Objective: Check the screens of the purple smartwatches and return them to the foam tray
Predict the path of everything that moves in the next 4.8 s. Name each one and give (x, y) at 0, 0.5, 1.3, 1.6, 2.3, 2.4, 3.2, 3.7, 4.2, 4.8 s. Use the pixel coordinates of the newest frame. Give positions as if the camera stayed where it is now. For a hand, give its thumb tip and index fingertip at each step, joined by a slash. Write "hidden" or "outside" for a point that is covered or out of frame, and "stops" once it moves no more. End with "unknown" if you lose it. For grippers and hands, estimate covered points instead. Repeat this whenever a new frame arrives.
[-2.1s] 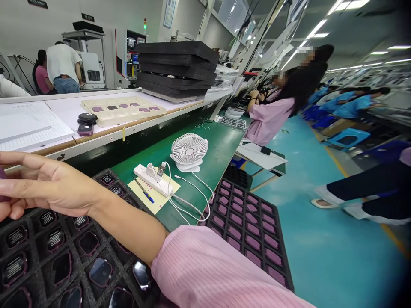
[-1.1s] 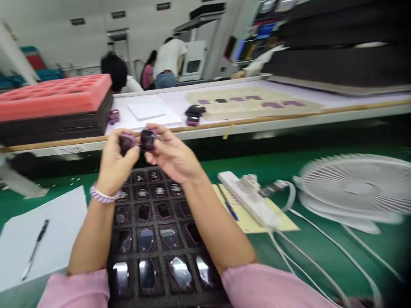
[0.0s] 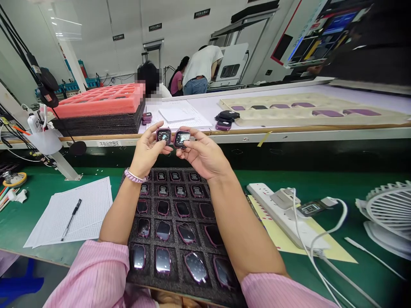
purple smartwatch: (164, 136) (163, 137) (165, 138) (166, 138) (165, 138) (165, 138) (166, 139) (168, 132) (164, 184) (161, 194)
purple smartwatch: (182, 139) (182, 139) (186, 139) (185, 139) (185, 140) (185, 140) (185, 140) (190, 133) (179, 187) (175, 197)
left hand: (168, 142)/(162, 122) (166, 143)/(164, 126) (167, 147)/(166, 126) (168, 146)/(167, 124) (169, 142)/(166, 128) (168, 146)/(166, 128) (167, 148)/(166, 128) (165, 134)/(169, 120) (171, 191)/(167, 174) (168, 200)/(169, 185)
right hand: (180, 143)/(180, 129) (179, 147)/(179, 131) (180, 146)/(182, 130) (181, 148)/(182, 130) (183, 144)/(181, 130) (182, 145)/(182, 130) (183, 149)/(181, 130) (188, 142)/(184, 123) (180, 193)/(175, 177) (178, 201)/(174, 190)

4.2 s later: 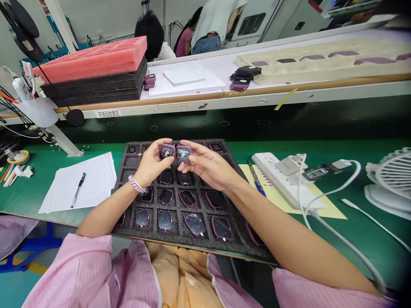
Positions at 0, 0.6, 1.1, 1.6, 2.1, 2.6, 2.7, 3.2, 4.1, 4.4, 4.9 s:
purple smartwatch: (167, 152) (164, 163) (164, 163) (163, 163) (163, 163) (163, 163) (164, 163) (165, 164) (172, 164) stops
purple smartwatch: (184, 153) (178, 164) (180, 165) (180, 165) (181, 165) (181, 165) (181, 165) (180, 167) (186, 164) stops
left hand: (174, 158)/(171, 141) (171, 168)/(172, 154) (170, 167)/(170, 153) (169, 168)/(170, 154) (170, 168)/(169, 153) (171, 167)/(170, 153) (171, 168)/(170, 154) (172, 169)/(171, 155) (173, 168)/(172, 157) stops
right hand: (185, 158)/(179, 144) (182, 167)/(178, 158) (184, 167)/(178, 157) (185, 168)/(179, 158) (187, 168)/(179, 158) (186, 168)/(180, 158) (186, 168)/(180, 158) (186, 169)/(179, 159) (184, 170)/(181, 157) stops

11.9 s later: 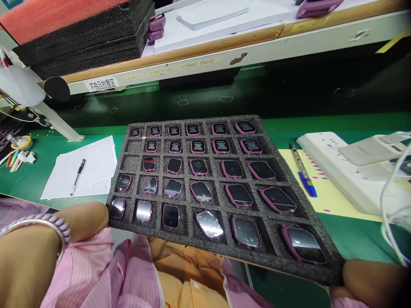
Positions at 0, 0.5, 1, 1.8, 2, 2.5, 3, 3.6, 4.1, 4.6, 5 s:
purple smartwatch: hidden hidden (177, 121) (194, 126) (195, 127) (194, 126) (186, 118) (182, 115) (187, 118) stops
purple smartwatch: hidden hidden hidden (226, 125) (228, 126) (225, 125) (229, 115) (230, 111) (225, 115) stops

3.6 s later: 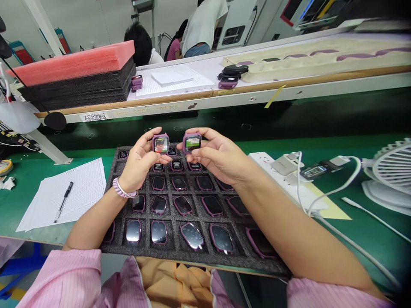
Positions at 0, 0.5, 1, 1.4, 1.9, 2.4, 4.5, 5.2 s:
purple smartwatch: (161, 144) (164, 146) (163, 147) (164, 147) (162, 148) (164, 150) (145, 140) (151, 146)
purple smartwatch: (192, 142) (189, 145) (188, 146) (188, 146) (187, 148) (189, 150) (222, 134) (182, 148)
left hand: (164, 156)/(160, 130) (169, 159)/(165, 130) (176, 158)/(166, 136) (175, 159)/(166, 137) (174, 154)/(165, 140) (172, 153)/(167, 139) (130, 136)/(139, 117) (160, 155)/(154, 131)
right hand: (189, 156)/(187, 134) (186, 158)/(184, 136) (182, 159)/(182, 137) (183, 159)/(182, 138) (182, 156)/(179, 140) (182, 155)/(183, 141) (226, 123)/(207, 126) (183, 154)/(177, 140)

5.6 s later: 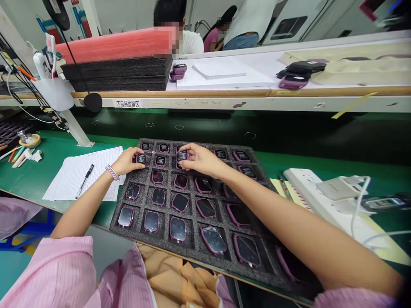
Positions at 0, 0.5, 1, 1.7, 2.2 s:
purple smartwatch: (182, 157) (142, 171) hidden hidden hidden
purple smartwatch: (157, 177) hidden hidden (192, 154) hidden
purple smartwatch: (181, 181) hidden hidden (201, 163) (218, 166)
left hand: (144, 165)/(143, 154) (136, 154)/(134, 139) (163, 174)/(152, 171) (213, 158)/(188, 149) unknown
right hand: (179, 163)/(177, 152) (139, 178)/(139, 167) (177, 176)/(188, 175) (188, 164)/(192, 163) (220, 176)/(199, 161)

